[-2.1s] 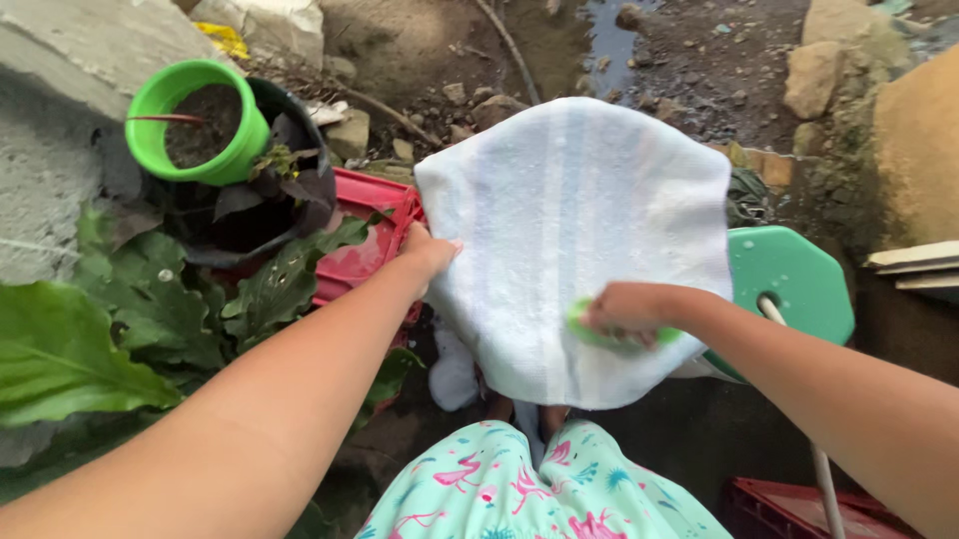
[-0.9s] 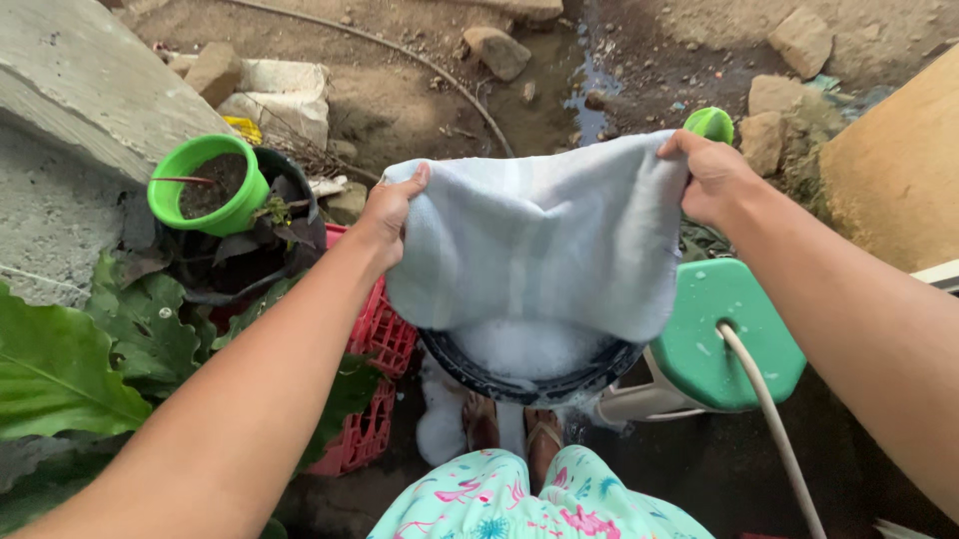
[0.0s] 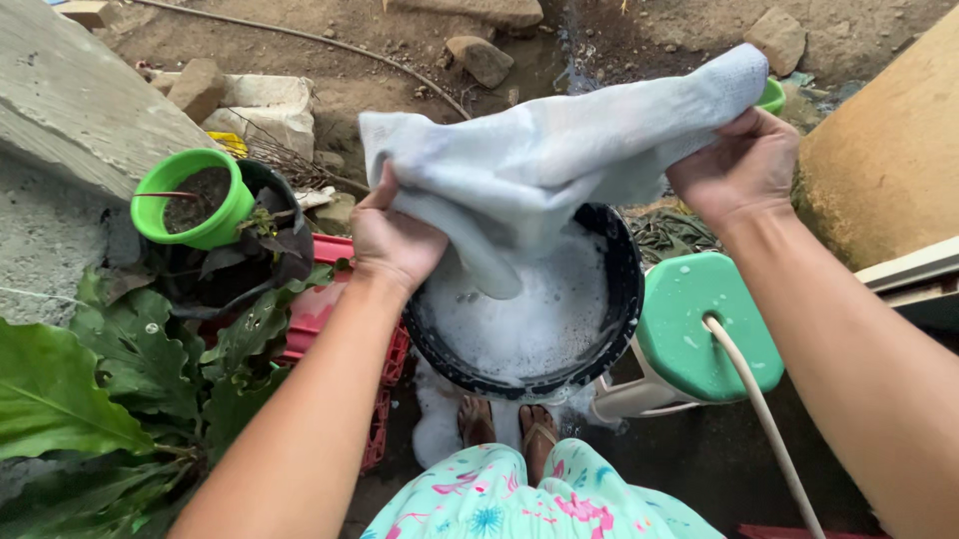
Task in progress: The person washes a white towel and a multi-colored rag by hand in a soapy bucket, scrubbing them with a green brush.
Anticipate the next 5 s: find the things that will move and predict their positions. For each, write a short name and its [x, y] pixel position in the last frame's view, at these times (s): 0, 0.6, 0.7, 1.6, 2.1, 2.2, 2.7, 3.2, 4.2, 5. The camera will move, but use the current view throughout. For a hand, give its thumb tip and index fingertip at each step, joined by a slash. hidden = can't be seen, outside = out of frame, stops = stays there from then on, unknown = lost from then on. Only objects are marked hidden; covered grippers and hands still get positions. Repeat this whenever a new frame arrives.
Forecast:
multi-colored striped rag mat with white backing: [547, 172] [543, 260] [547, 263] [587, 276] [542, 223] [530, 223] [512, 246] [504, 254] [508, 253] [519, 262]
green scrub brush: [769, 97] [660, 137] [640, 159] [683, 140] [628, 43] [596, 41] [560, 60] [473, 288] [596, 182] [610, 161]
left hand: [391, 160]/[419, 141] [457, 316]/[476, 309] [471, 332]/[479, 331] [569, 223]/[576, 210] [473, 214]/[476, 209] [457, 226]/[460, 220] [416, 316]/[417, 310] [415, 354]/[418, 332] [421, 307]/[429, 293] [440, 272]/[438, 272]
right hand: [731, 120]/[719, 82] [671, 184]/[672, 180] [655, 199]/[660, 197] [699, 180]/[687, 168] [614, 72]/[616, 77] [582, 75]/[591, 82] [536, 90]/[553, 99] [444, 282]/[454, 265] [548, 248]/[578, 177] [574, 195]/[584, 159]

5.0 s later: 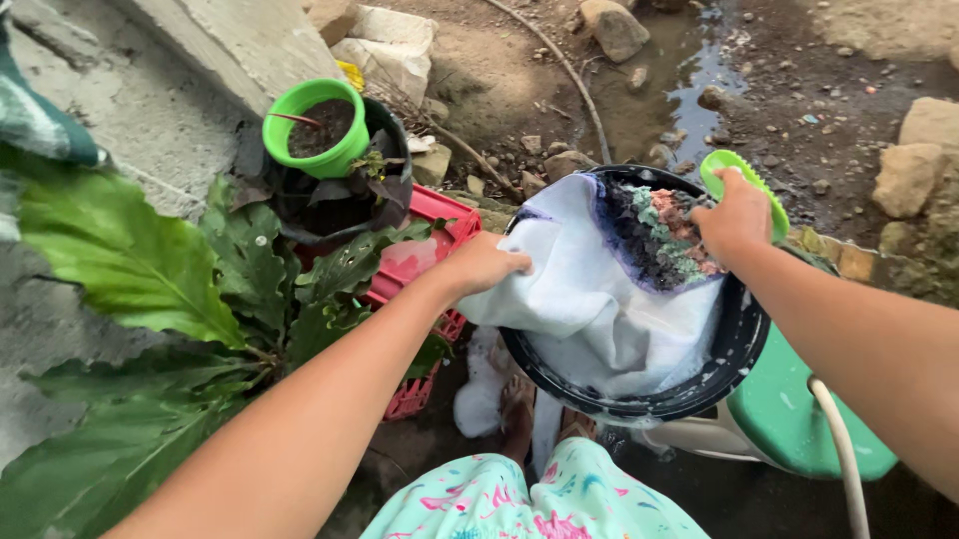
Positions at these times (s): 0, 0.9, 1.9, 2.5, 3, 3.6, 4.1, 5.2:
multi-colored striped rag mat with white backing: [611, 277] [673, 217] [638, 284] [635, 289] [621, 276] [636, 276] [636, 276] [644, 286]
green scrub brush: [746, 192] [894, 110] [895, 299] [832, 362] [720, 418] [837, 364] [905, 258] [709, 432]
left hand: [529, 270]/[525, 267] [537, 201]/[558, 206] [468, 291]/[500, 295] [475, 343]/[483, 338] [518, 332]/[469, 319] [522, 333]/[481, 318] [520, 337]/[477, 314] [579, 375]/[595, 336]
right hand: [692, 219]/[715, 182] [856, 158]/[855, 152] [861, 333]/[841, 302] [824, 404]/[801, 358] [761, 387]/[750, 388] [837, 339]/[791, 317] [812, 291]/[835, 290] [738, 405]/[723, 406]

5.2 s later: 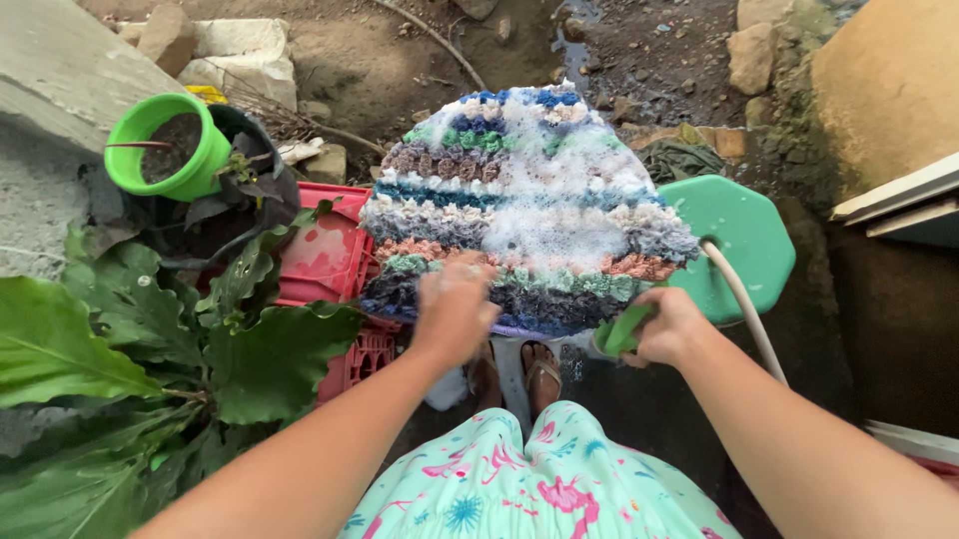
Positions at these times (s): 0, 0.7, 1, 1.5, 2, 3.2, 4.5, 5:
multi-colored striped rag mat with white backing: [524, 214] [517, 215] [504, 195] [505, 180] [529, 199] [498, 221] stops
green scrub brush: [625, 329] [638, 316] [569, 299] [560, 253] [742, 261] [583, 239] [401, 223] [406, 219]
left hand: [486, 312]/[489, 271] [558, 280]/[585, 253] [550, 221]/[568, 198] [543, 208]/[566, 179] [571, 253]/[583, 226] [371, 257]/[420, 290] [334, 278]/[377, 259] [335, 278]/[378, 259]
right hand: [640, 296]/[630, 302] [633, 267]/[629, 274] [610, 243]/[577, 252] [650, 192]/[626, 162] [727, 197]/[743, 204] [591, 226]/[597, 212] [383, 252]/[394, 213] [387, 244]/[401, 203]

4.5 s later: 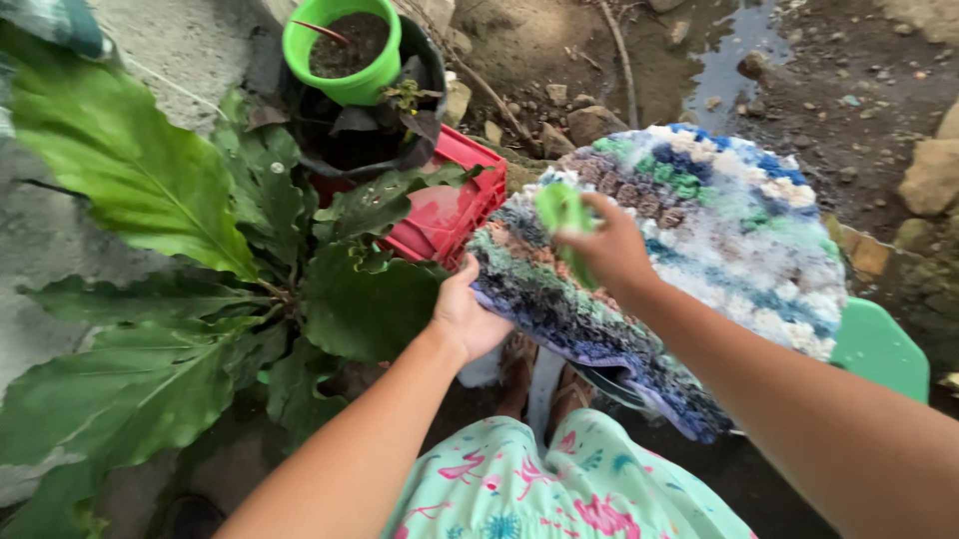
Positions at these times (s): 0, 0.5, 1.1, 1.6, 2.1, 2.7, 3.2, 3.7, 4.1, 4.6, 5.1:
green scrub brush: [568, 229] [570, 225] [559, 233] [543, 232] [530, 241] [532, 276] [530, 319] [527, 328] [556, 292] [549, 280] [550, 284]
left hand: [471, 251]/[519, 249] [476, 254]/[524, 252] [471, 254]/[520, 252] [471, 237]/[512, 242] [486, 225]/[517, 237] [496, 238]/[518, 241] [497, 261]/[518, 270] [490, 284]/[515, 290] [496, 278]/[521, 281] [498, 289]/[524, 289] [508, 211]/[534, 229]
right hand: [541, 253]/[559, 212] [545, 245]/[567, 202] [539, 247]/[557, 203] [528, 244]/[538, 196] [516, 249]/[531, 203] [523, 283]/[540, 240] [520, 333]/[535, 293] [531, 358]/[535, 309] [549, 304]/[551, 265] [542, 294]/[550, 251] [545, 293]/[556, 253]

